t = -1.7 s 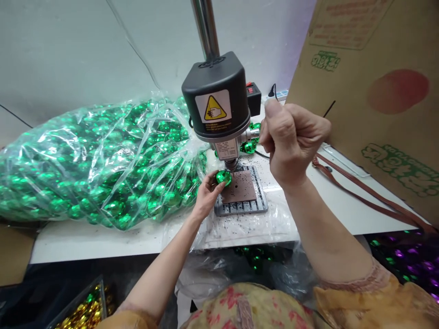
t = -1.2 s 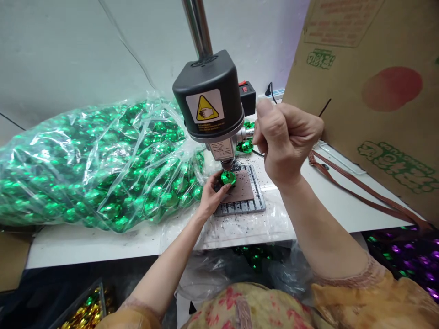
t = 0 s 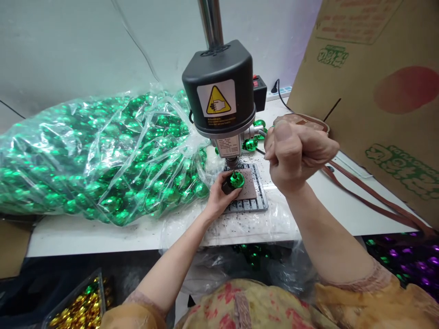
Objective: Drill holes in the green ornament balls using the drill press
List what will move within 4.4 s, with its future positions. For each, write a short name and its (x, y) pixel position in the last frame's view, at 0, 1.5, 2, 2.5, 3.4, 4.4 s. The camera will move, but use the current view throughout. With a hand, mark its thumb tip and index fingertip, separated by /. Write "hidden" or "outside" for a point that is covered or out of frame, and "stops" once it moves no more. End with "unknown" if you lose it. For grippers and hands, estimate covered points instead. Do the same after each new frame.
drill press lever with red knob: (288, 146) (291, 108) (289, 110) (291, 112) (292, 114) (288, 134)
green ornament ball: (237, 180) (268, 259) hidden hidden hidden hidden
left hand: (242, 187)/(234, 172) (269, 272)/(272, 249) unknown
right hand: (275, 125)/(272, 160) (290, 56)/(267, 120) (274, 60)/(268, 123) (278, 70)/(270, 128) (278, 68)/(271, 128) (274, 106)/(272, 151)

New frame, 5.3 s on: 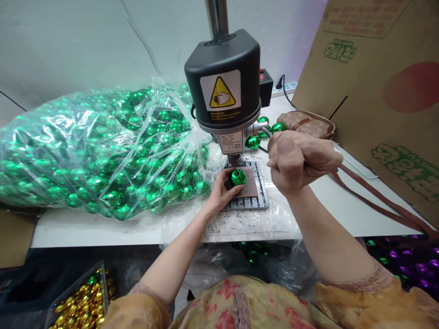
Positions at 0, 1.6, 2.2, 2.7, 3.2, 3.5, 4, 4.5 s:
drill press lever with red knob: (288, 151) (298, 108) (296, 106) (297, 105) (298, 109) (299, 110) (303, 106) (305, 106)
green ornament ball: hidden hidden hidden hidden (212, 151) (243, 165) hidden hidden
right hand: (277, 138)/(281, 166) (287, 62)/(276, 125) (280, 68)/(275, 124) (282, 67)/(277, 127) (289, 62)/(276, 127) (289, 61)/(274, 126) (293, 55)/(274, 120) (297, 55)/(275, 123)

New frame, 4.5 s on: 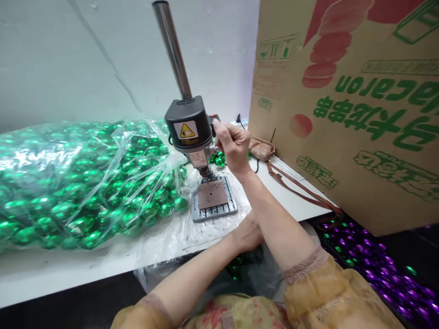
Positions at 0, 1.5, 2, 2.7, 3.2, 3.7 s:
drill press lever with red knob: (226, 138) (222, 139) (220, 144) (222, 159) (225, 165) (227, 169)
left hand: (272, 226)/(277, 220) (211, 193)/(205, 182) (215, 196)/(209, 184) stops
right hand: (213, 120)/(217, 146) (211, 118)/(218, 146) (212, 124)/(219, 151) (219, 145)/(222, 165) (220, 155)/(229, 174) (219, 163)/(230, 180)

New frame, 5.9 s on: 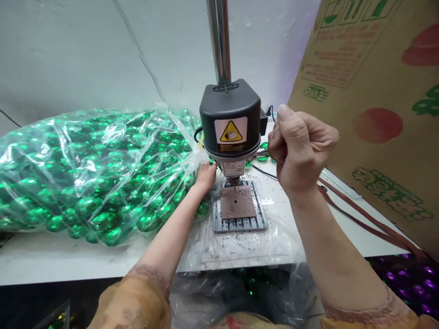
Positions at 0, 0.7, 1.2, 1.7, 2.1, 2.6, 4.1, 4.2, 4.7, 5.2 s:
drill press lever with red knob: (290, 141) (291, 141) (292, 144) (292, 140) (290, 129) (291, 169) (291, 137) (291, 132) (273, 113) (278, 113)
green ornament ball: (211, 164) (226, 200) (232, 194) (235, 196) (238, 197) (238, 198) (255, 284) (248, 277) hidden hidden
left hand: (217, 170)/(222, 166) (228, 203)/(227, 189) (236, 199)/(231, 185) (239, 202)/(232, 186) (242, 205)/(234, 190) (243, 205)/(234, 190) (261, 301)/(261, 282) (255, 296)/(259, 286) (288, 275)/(295, 274) (287, 212)/(294, 205)
right hand: (281, 108)/(276, 152) (284, 108)/(275, 151) (284, 112)/(276, 156) (283, 111)/(275, 155) (281, 87)/(273, 136) (283, 147)/(276, 180) (280, 108)/(278, 150) (278, 103)/(276, 144) (267, 61)/(269, 114) (331, 62)/(287, 95)

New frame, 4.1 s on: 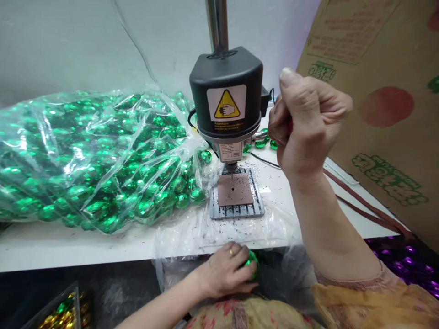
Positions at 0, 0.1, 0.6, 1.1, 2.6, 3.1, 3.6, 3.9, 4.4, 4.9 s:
drill press lever with red knob: (295, 111) (295, 106) (276, 84) (282, 84) stops
green ornament ball: (250, 265) (243, 258) hidden hidden hidden hidden hidden hidden hidden hidden
pair of green ornament balls: hidden hidden hidden (274, 130) (273, 136) (239, 215) (155, 229) (152, 225) (144, 227) hidden
green ornament ball: hidden hidden hidden (290, 134) (274, 148) (270, 166) (190, 222) (188, 222) (178, 230) (174, 229)
green ornament ball: hidden hidden hidden hidden hidden (282, 156) (195, 206) (192, 207) (186, 212) (183, 212)
clear plastic bag of green balls: (99, 162) (99, 162) (99, 162) (99, 162) (99, 162) (99, 162) (99, 162) (99, 162) (99, 162) outside
left hand: (256, 279)/(256, 263) (249, 275)/(254, 266) (281, 256)/(289, 255) (284, 198)/(291, 191) (271, 144)/(267, 136) (233, 212)/(230, 197) (171, 226)/(171, 210) (174, 226)/(170, 209) (148, 233)/(160, 219) (143, 218)/(126, 207)
right hand: (286, 71)/(280, 126) (283, 66)/(278, 119) (272, 6)/(271, 84) (347, 20)/(291, 68) (269, 153)/(270, 145) (264, 172)/(271, 157) (178, 241)/(184, 212) (170, 236)/(181, 210) (167, 241)/(171, 216) (165, 236)/(167, 214)

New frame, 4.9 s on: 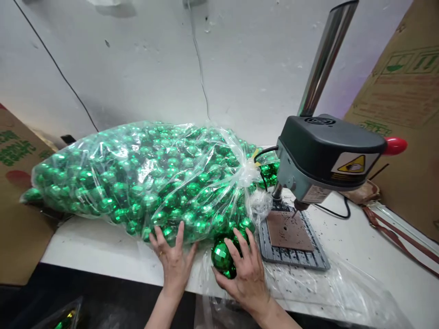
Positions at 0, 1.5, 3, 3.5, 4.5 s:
pair of green ornament balls: hidden (229, 246) (229, 252) (231, 255) (228, 256)
green ornament ball: (224, 257) (236, 249) (241, 257) (250, 261) (250, 261)
green ornament ball: (239, 240) (249, 260) (264, 271) (295, 275) (279, 219)
clear plastic bag of green balls: (151, 183) (160, 174) stops
left hand: (193, 237)/(183, 222) (240, 263)/(232, 238) (240, 271)/(247, 252) (247, 280)/(253, 262) (282, 218)/(269, 207)
right hand: (218, 263)/(225, 238) (236, 260)/(241, 235) (259, 282)/(257, 262) (289, 281)/(297, 259) (410, 134)/(387, 132)

